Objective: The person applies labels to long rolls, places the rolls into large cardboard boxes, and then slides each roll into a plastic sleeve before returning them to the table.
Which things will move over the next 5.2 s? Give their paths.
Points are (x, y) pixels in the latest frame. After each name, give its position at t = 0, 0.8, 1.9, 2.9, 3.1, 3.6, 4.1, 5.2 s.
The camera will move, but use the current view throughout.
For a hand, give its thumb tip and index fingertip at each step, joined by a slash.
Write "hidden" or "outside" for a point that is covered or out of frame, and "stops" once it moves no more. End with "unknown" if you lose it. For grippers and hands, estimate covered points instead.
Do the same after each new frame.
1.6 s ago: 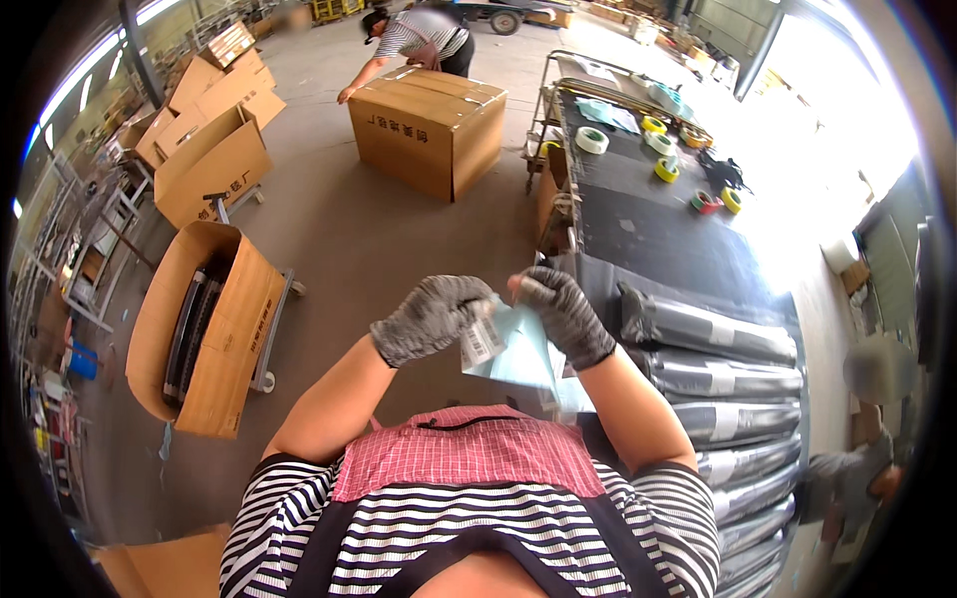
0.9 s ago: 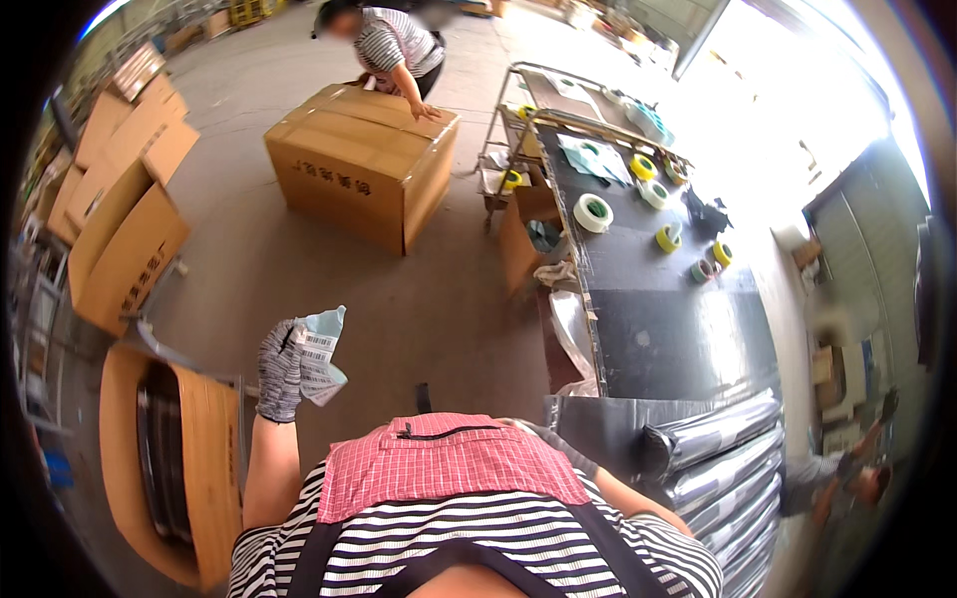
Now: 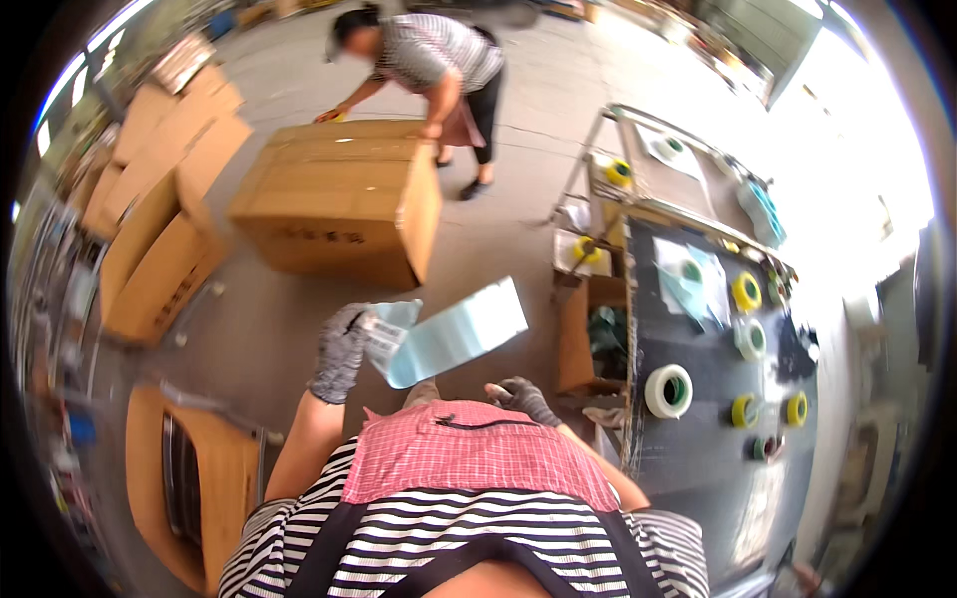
light blue label backing strip: (446, 335) (545, 202) (685, 215) (706, 298) (696, 289) (691, 266) (698, 257) hidden
clear tape roll with green core: (689, 275) (689, 275) (689, 275) (669, 282) (669, 274) (666, 279) (680, 269) hidden
left hand: (371, 314)/(375, 313) (518, 177)/(515, 184) (689, 206)/(692, 213) (671, 269)/(678, 266) (670, 262)/(679, 260) (667, 265)/(674, 261) (682, 257)/(692, 258) (584, 524)/(582, 531)
right hand: (498, 384)/(506, 385) (582, 320)/(580, 327) (698, 249)/(696, 247) (701, 317)/(701, 319) (694, 305)/(691, 308) (688, 295)/(691, 300) (659, 335)/(656, 339) outside

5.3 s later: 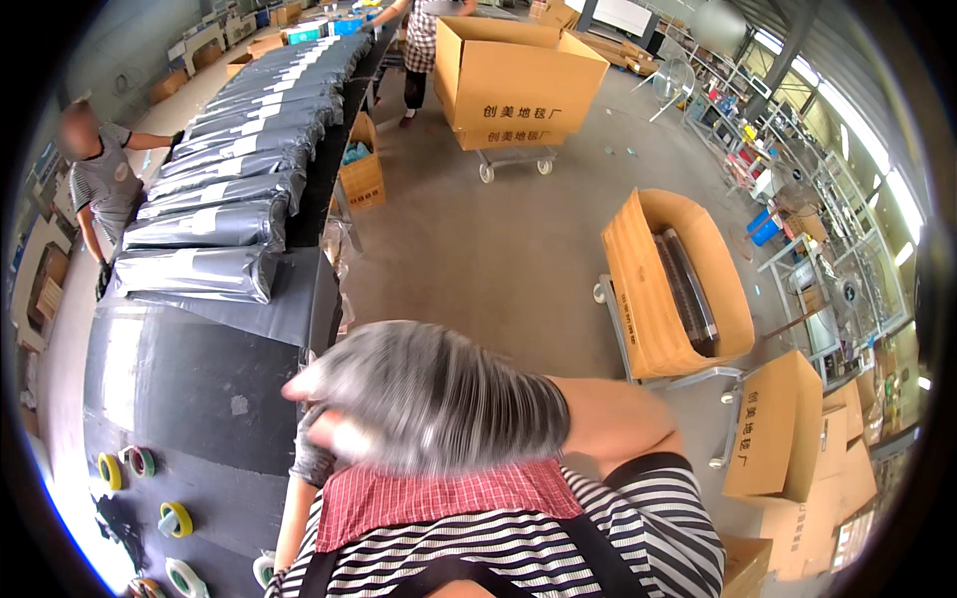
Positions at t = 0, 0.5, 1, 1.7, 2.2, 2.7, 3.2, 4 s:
long roll in gray plastic sleeve: (191, 271) (191, 271) (191, 271) (191, 271) (191, 271) (191, 271) (191, 281) (208, 203)
left hand: (337, 421)/(336, 409) (348, 273)/(352, 265) (309, 204)/(304, 202) (225, 239)/(204, 240) (250, 195)/(232, 194) (225, 237)/(208, 232) (228, 273)/(204, 305) (245, 321)/(228, 347)
right hand: (329, 444)/(317, 410) (284, 208)/(269, 186) (422, 127)/(415, 126) (285, 177)/(280, 173) (293, 158)/(288, 149) (385, 158)/(383, 161) (386, 149)/(382, 152) (271, 157)/(274, 189)

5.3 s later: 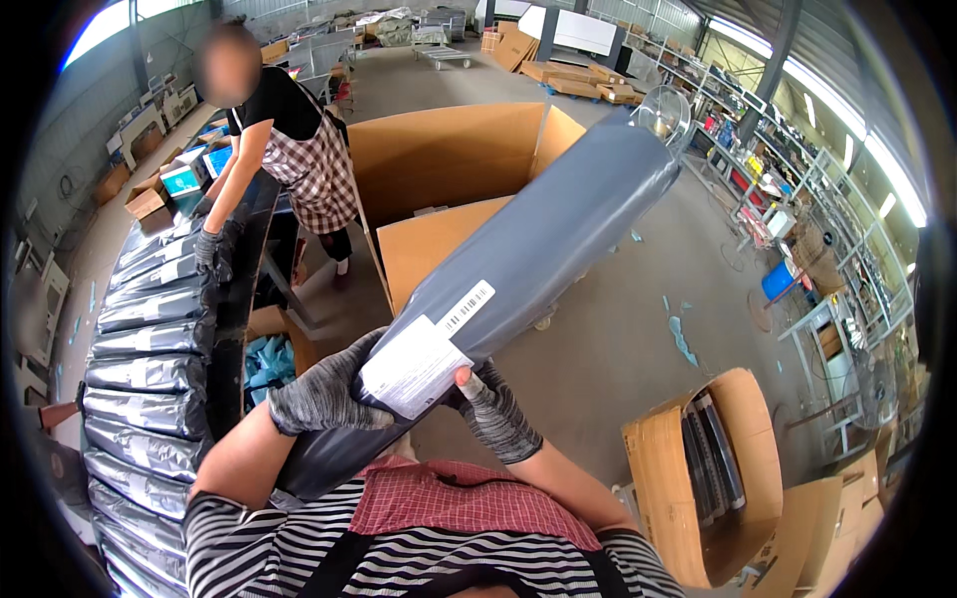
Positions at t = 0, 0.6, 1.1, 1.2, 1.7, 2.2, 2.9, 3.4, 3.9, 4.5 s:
long roll in gray plastic sleeve: (471, 306) (471, 133) (492, 188) (492, 188) hidden hidden hidden hidden hidden hidden
pair of dark rolled mats in clear wrap: (709, 460) (709, 460) (709, 460) (709, 460) (709, 460) (709, 460) (711, 461) (758, 472) (753, 565) outside
left hand: (393, 424)/(390, 328) (444, 161)/(448, 131) (496, 188)/(502, 179) (526, 181)/(533, 171) (663, 320)/(668, 315) (717, 400)/(724, 395) (697, 441)/(704, 440) (748, 435)/(741, 441) (764, 485)/(753, 511) outside
right hand: (465, 368)/(445, 334) (549, 269)/(554, 270) (500, 540)/(503, 542) (475, 546)/(476, 549) (620, 505)/(617, 507) (691, 465)/(686, 472) (687, 457)/(679, 458) (720, 456)/(721, 451) (718, 544)/(713, 550) outside

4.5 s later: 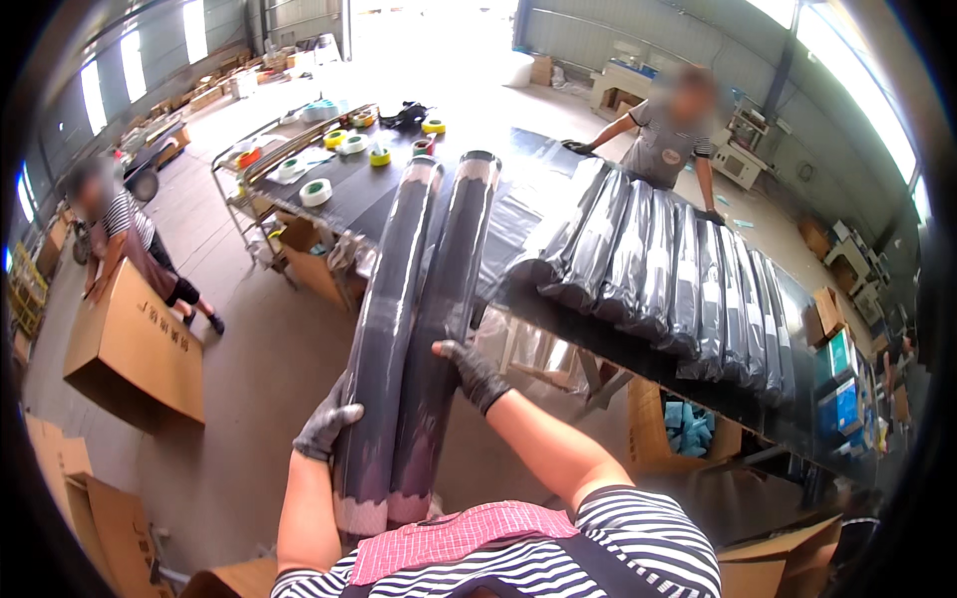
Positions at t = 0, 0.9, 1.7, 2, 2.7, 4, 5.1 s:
pair of dark rolled mats in clear wrap: (411, 329) (513, 185) stops
pair of rolls in gray plastic sleeves: (580, 233) (580, 233) (593, 225) (698, 225) (839, 549) (795, 594) outside
left hand: (363, 415)/(373, 361) (544, 245)/(535, 223) (554, 226)/(563, 236) (613, 210)/(632, 228) (846, 502)/(864, 486) (816, 569)/(803, 576) (800, 595)/outside
right hand: (439, 344)/(436, 338) (585, 266)/(610, 268) (597, 245)/(612, 249) (693, 265)/(703, 257) (797, 544)/(801, 563) (797, 586)/outside outside

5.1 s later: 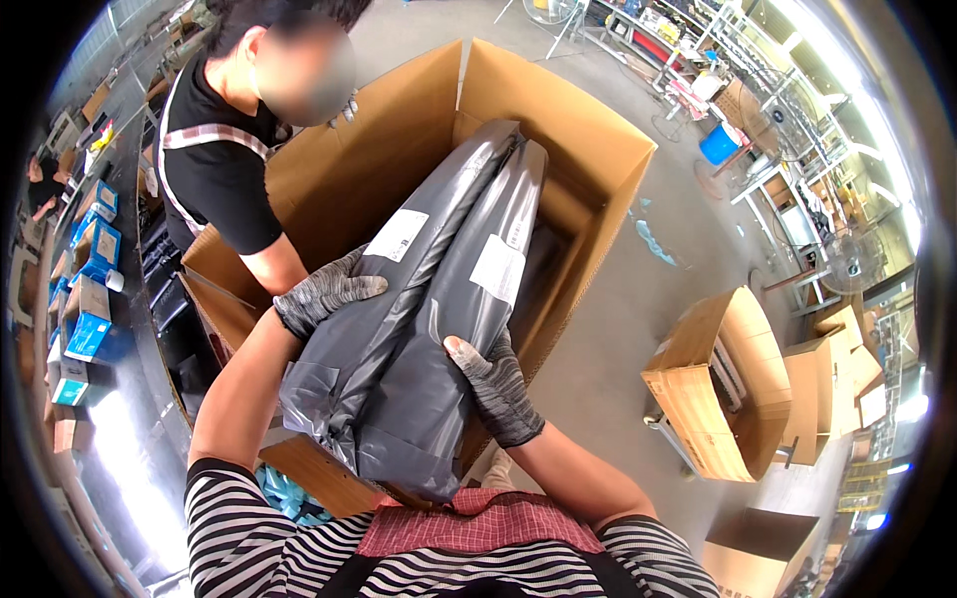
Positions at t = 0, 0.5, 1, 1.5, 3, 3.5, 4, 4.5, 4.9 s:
pair of rolls in gray plastic sleeves: (426, 299) (465, 308) (450, 301) (450, 301) (450, 301) (450, 301) (450, 301) hidden hidden
bunch of three rolls in gray plastic sleeves: hidden hidden hidden hidden outside outside outside (449, 395) (466, 286)
left hand: (390, 285)/(391, 247) (417, 341)/(417, 307) (499, 524)/(550, 487) outside/(366, 589) outside outside unknown
right hand: (450, 340)/(475, 306) (483, 370)/(505, 332) (530, 384)/(534, 366) (478, 345)/(467, 331) outside outside outside (548, 372)/(539, 299) (546, 339)/(564, 306)

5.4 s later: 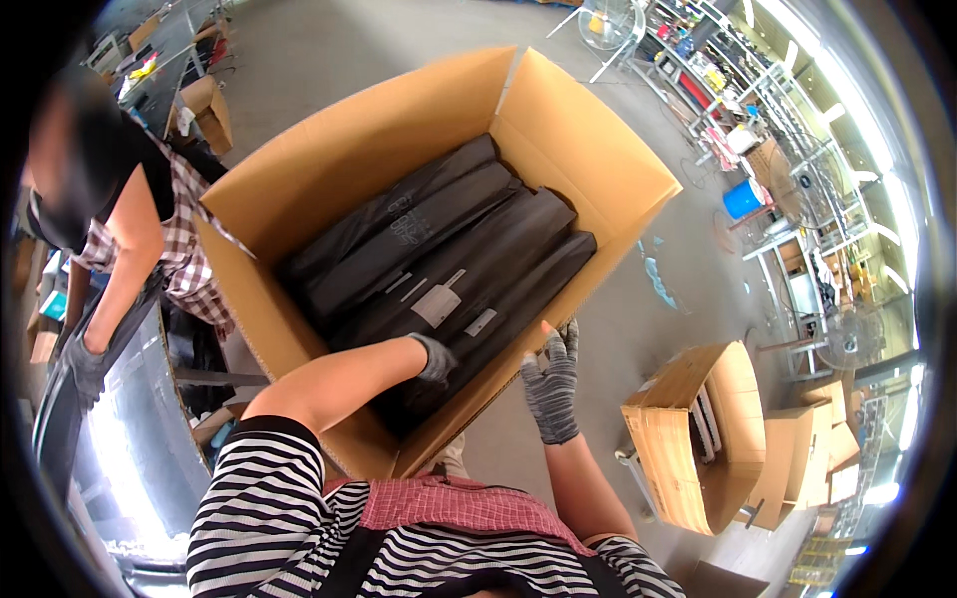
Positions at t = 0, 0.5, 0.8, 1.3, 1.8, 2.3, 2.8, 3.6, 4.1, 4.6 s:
bunch of three rolls in gray plastic sleeves: outside outside outside outside outside outside outside (255, 389) (434, 270) (407, 325)
left hand: (439, 394)/(447, 377) (436, 436)/(432, 391) (374, 486)/(356, 456) (239, 557)/(220, 546) outside outside outside (125, 310)/(130, 213) (418, 270)/(441, 229) (367, 470)/(393, 432)
right hand: (532, 356)/(551, 326) (529, 342)/(543, 314) (518, 336)/(535, 307) (391, 510)/(375, 494) (191, 578)/(167, 548) outside/(201, 574) outside/(164, 593) (378, 522)/(418, 411) (466, 385)/(517, 361) (459, 512)/(471, 500)

